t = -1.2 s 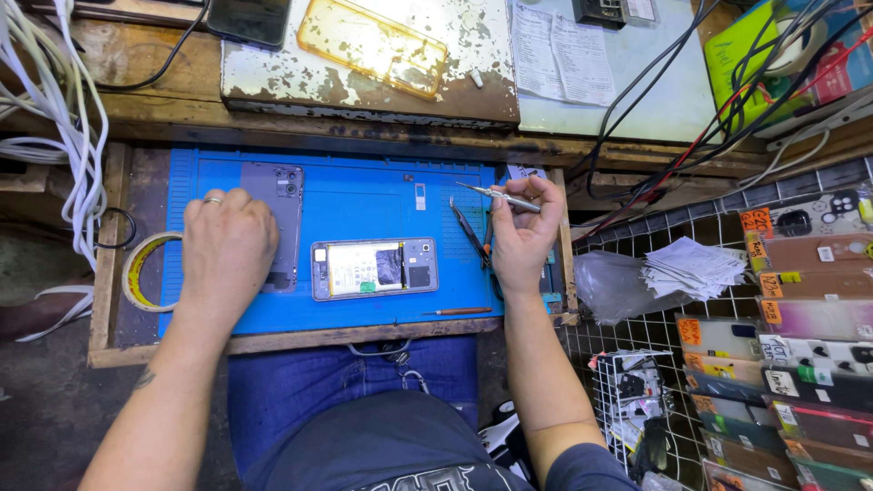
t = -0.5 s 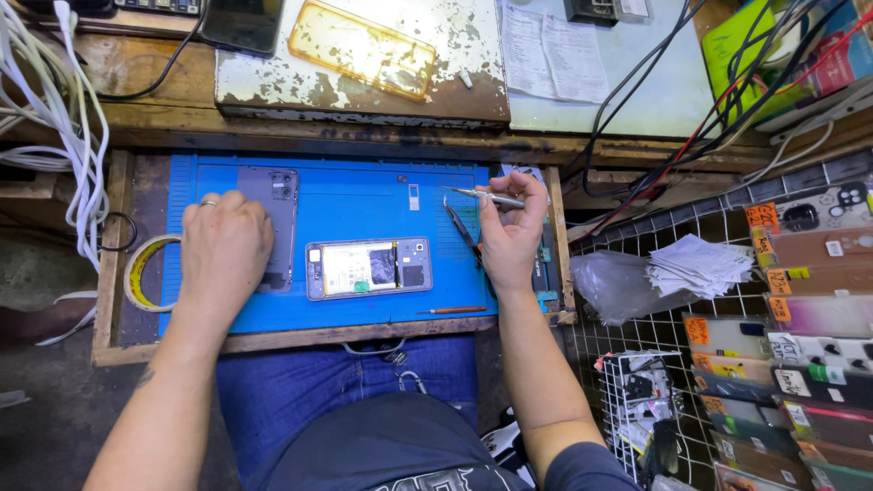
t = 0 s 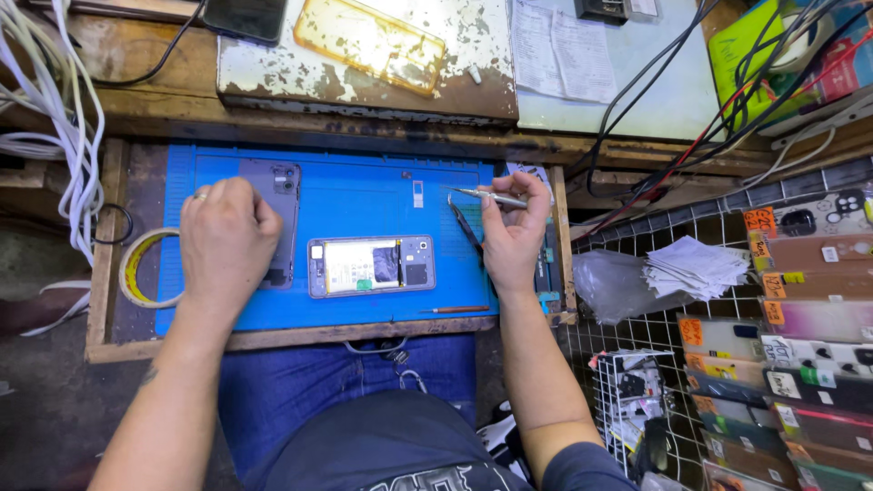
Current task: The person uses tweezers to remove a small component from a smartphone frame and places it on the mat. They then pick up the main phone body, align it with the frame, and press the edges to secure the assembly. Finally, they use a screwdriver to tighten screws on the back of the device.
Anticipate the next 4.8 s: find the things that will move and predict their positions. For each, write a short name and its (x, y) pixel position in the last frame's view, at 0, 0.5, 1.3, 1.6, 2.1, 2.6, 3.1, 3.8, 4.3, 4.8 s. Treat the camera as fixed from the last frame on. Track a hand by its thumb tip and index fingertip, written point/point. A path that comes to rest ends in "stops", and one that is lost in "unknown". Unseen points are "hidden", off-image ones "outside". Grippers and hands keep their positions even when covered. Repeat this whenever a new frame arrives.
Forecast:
silver precision screwdriver: (494, 196) (480, 193) (491, 242) (452, 268) (442, 274) (414, 278) (411, 280) hidden hidden hidden
left hand: (258, 206)/(253, 212) (296, 230)/(292, 223) (324, 233)/(324, 224) (349, 237)/(350, 228) (341, 240)/(342, 233) (336, 244)/(335, 236) (332, 246)/(332, 240) stops
right hand: (486, 205)/(514, 178) (477, 195)/(514, 164) (482, 248)/(524, 219) (443, 276)/(469, 242) (433, 281)/(451, 252) (411, 289)/(437, 289) (421, 290)/(426, 276) (412, 286)/(422, 276) (424, 292)/(430, 283) (427, 260)/(431, 252)

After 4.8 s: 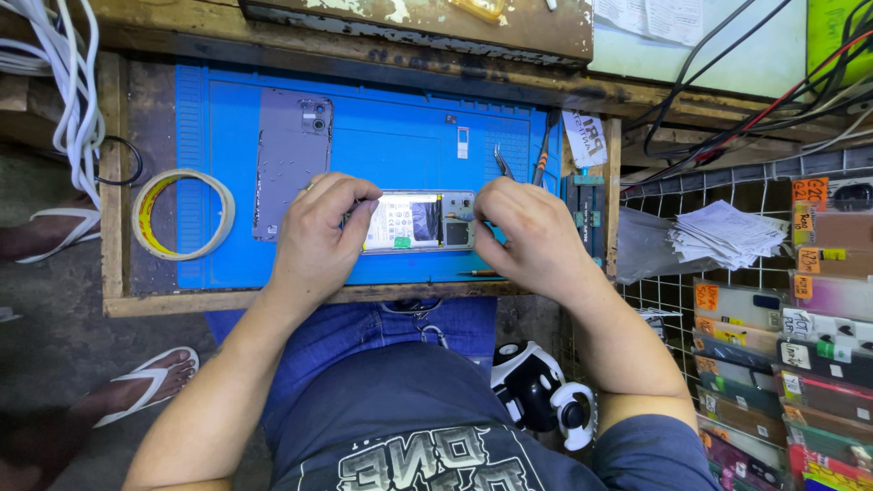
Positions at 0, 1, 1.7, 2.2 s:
right hand: (478, 223)/(484, 216) (451, 211)/(479, 209) (452, 220)/(472, 203) (462, 223)/(471, 204)

